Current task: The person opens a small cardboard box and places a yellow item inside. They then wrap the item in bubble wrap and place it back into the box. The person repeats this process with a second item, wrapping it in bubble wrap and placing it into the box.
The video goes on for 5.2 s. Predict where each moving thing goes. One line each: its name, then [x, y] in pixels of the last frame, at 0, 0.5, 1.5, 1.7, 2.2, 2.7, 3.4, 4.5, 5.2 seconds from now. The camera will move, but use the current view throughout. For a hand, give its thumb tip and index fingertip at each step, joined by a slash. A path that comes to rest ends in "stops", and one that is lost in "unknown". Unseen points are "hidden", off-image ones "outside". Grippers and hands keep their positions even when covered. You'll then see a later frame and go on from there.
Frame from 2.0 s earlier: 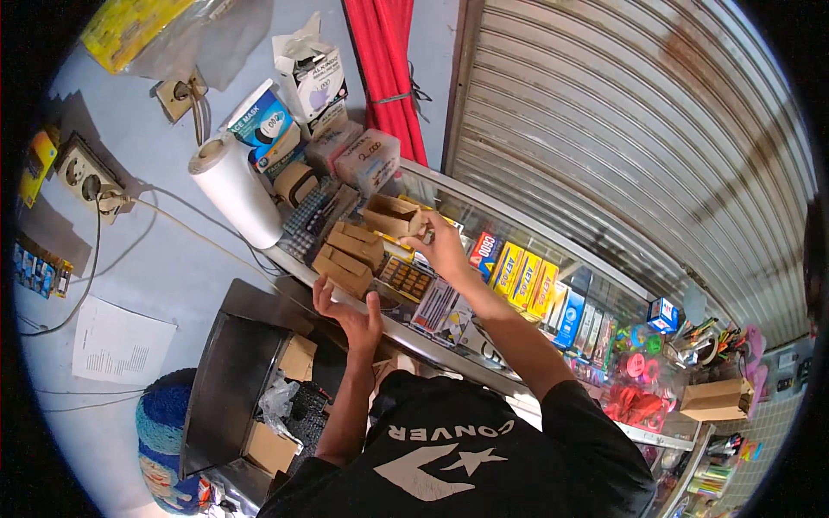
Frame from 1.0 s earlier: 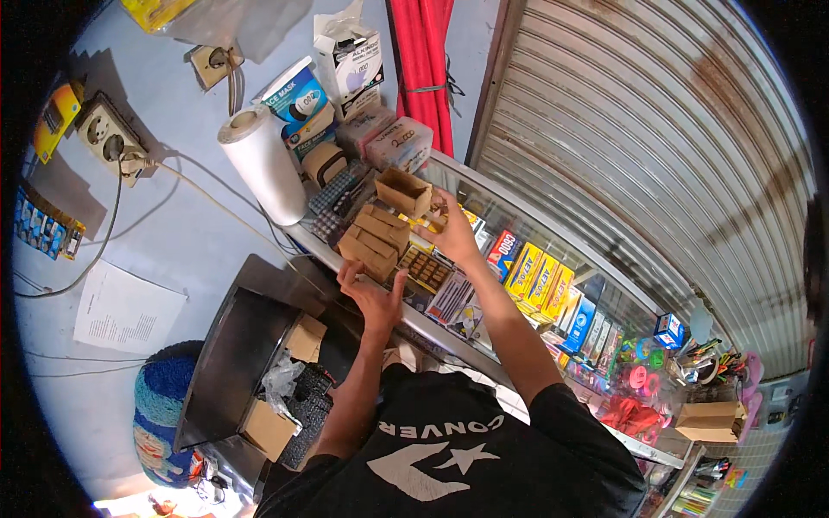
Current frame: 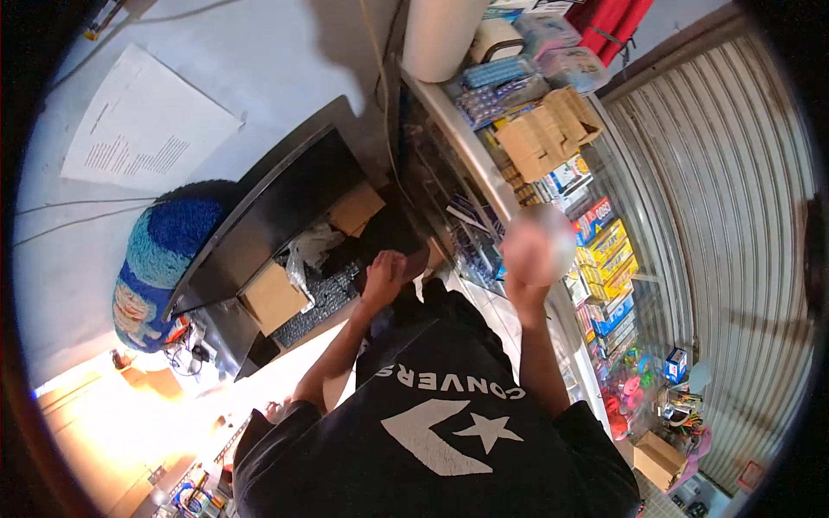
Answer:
clear bubble wrap sheet: [304, 259] [305, 255] [384, 268] [391, 271] [466, 274] [603, 310] [612, 266] stops
left hand: [406, 266]/[401, 257] [323, 251]/[306, 246] [372, 271]/[368, 258] [378, 260]/[383, 260] [447, 274]/[445, 265] [544, 303]/[545, 296] [580, 245]/[580, 239] [468, 269]/[462, 269] [471, 152]/[467, 147]
right hand: [507, 241]/[517, 223] [398, 291]/[399, 272] [395, 260]/[395, 258] [405, 262]/[403, 255] [472, 265]/[468, 249] [614, 297]/[627, 282] [593, 289]/[618, 281] [576, 292]/[597, 280] [569, 313]/[593, 297]

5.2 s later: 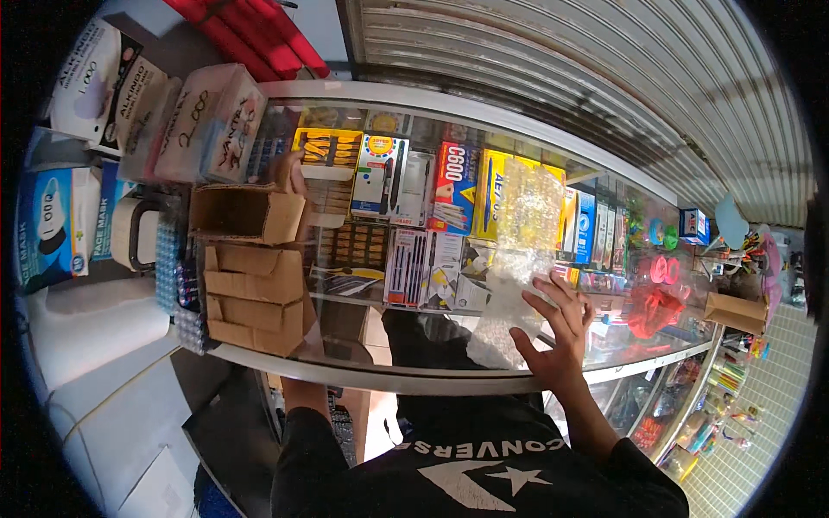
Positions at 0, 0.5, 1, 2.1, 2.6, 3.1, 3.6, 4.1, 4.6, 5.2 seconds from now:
stubby yellow and black screwdriver: hidden hidden [320, 141] hidden [437, 384] [497, 282] [484, 288] [482, 283] [486, 290] [483, 283]
left hand: [305, 213]/[299, 212] [306, 173]/[299, 171] [307, 160]/[299, 156] [345, 288]/[335, 271] [447, 401]/[448, 371] [501, 302]/[511, 271] [483, 306]/[492, 279] [483, 302]/[485, 271] [473, 322]/[478, 280] [469, 321]/[467, 276]
right hand: [512, 334]/[524, 299] [519, 335]/[532, 303] [518, 334]/[532, 304] [507, 327]/[520, 295] [493, 313]/[510, 278] [495, 312]/[521, 273] [500, 315]/[512, 283] [499, 307]/[508, 274] [498, 313]/[507, 285] [492, 308]/[503, 280]

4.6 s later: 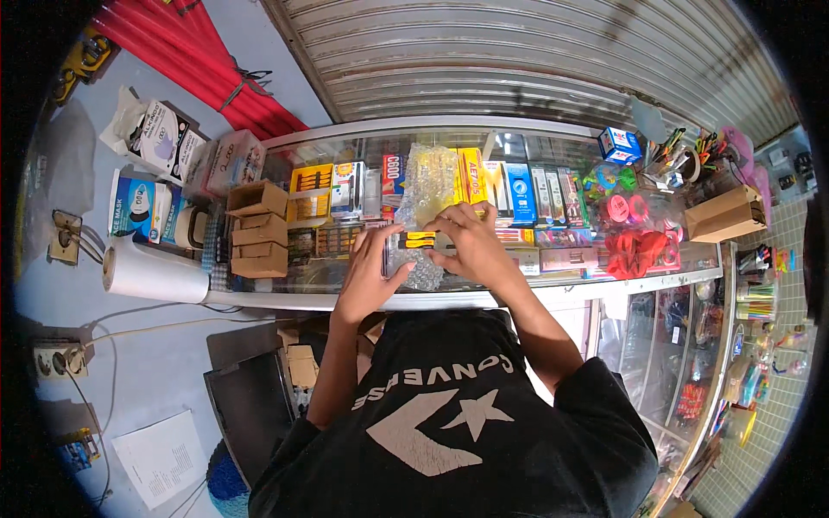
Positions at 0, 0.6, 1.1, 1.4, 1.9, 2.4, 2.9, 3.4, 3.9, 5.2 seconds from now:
left hand: [410, 264]/[399, 226] [409, 265]/[394, 227] [407, 267]/[395, 228] [402, 271]/[395, 239] [395, 276]/[393, 268] [401, 286]/[396, 274] [387, 258]/[386, 247] [384, 262]/[375, 249] [391, 248]/[391, 239] [405, 249]/[391, 235]
right hand: [432, 257]/[430, 231] [427, 255]/[429, 230] [426, 254]/[425, 229] [427, 254]/[426, 228] [424, 255]/[429, 222] [437, 289]/[433, 277] [434, 257]/[435, 250] [437, 252]/[439, 246] [436, 244]/[439, 238] [430, 249]/[437, 221]

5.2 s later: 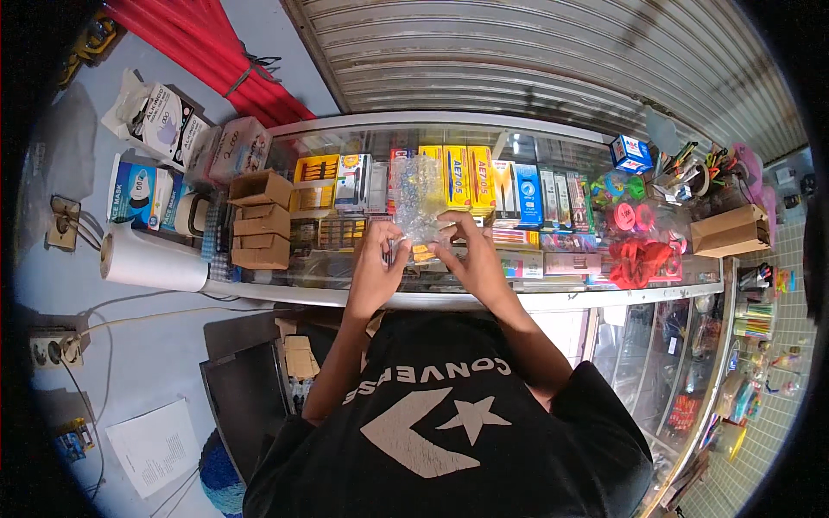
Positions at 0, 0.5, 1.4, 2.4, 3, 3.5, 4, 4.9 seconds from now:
clear bubble wrap sheet: [418, 207] [418, 208] [419, 203] [409, 206] [416, 211] [426, 231] [425, 222] [427, 233]
stubby yellow and black screwdriver: [422, 253] [426, 255] [429, 244] [421, 246] [425, 249] [428, 271] [428, 252] [430, 258]
left hand: [409, 246]/[396, 231] [411, 246]/[403, 230] [410, 234]/[400, 224] [409, 263]/[398, 240] [408, 267]/[404, 247] [412, 279]/[409, 264] [410, 255]/[401, 245] [412, 264]/[408, 250]
right hand: [435, 248]/[443, 219] [436, 246]/[452, 221] [427, 254]/[426, 239] [422, 260]/[417, 237] [439, 264]/[441, 244] [445, 277]/[451, 263] [444, 251]/[454, 244] [447, 262]/[445, 247]

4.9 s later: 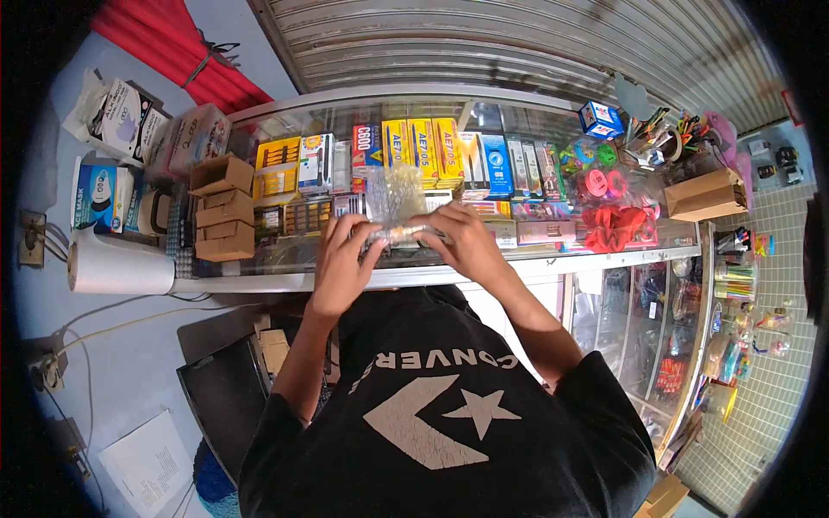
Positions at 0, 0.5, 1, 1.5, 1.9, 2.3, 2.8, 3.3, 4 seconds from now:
clear bubble wrap sheet: [396, 207] [400, 203] [401, 201] [398, 199] [396, 198] [398, 187] [397, 192] [405, 188] [406, 185]
stubby yellow and black screwdriver: [402, 233] [402, 224] [404, 224] [400, 223] [398, 222] [399, 198] [400, 192] stops
left hand: [383, 241]/[378, 226] [385, 228]/[383, 215] [379, 237]/[391, 214] [373, 236]/[397, 214] [381, 226]/[381, 214] [383, 197]/[378, 189] [395, 203]/[386, 188] [394, 202]/[391, 183] [395, 199]/[396, 177]
right hand: [420, 236]/[416, 219] [421, 229]/[414, 215] [418, 238]/[414, 218] [417, 233]/[415, 218] [417, 224]/[416, 211] [415, 193]/[418, 188] [401, 178]/[412, 169] [407, 170]/[408, 164] [410, 175]/[412, 169]

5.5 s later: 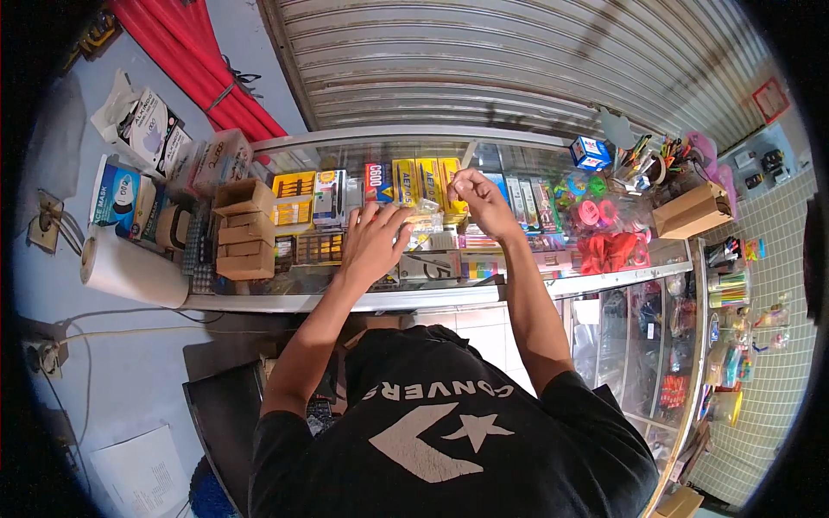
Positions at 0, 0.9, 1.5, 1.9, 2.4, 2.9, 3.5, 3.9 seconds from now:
right hand: [453, 185]/[449, 187] [417, 207]/[434, 173] [426, 210]/[443, 183] [423, 217]/[438, 192] [414, 212]/[426, 190] [416, 211]/[428, 191] [417, 227]/[432, 207] [416, 228]/[435, 203]

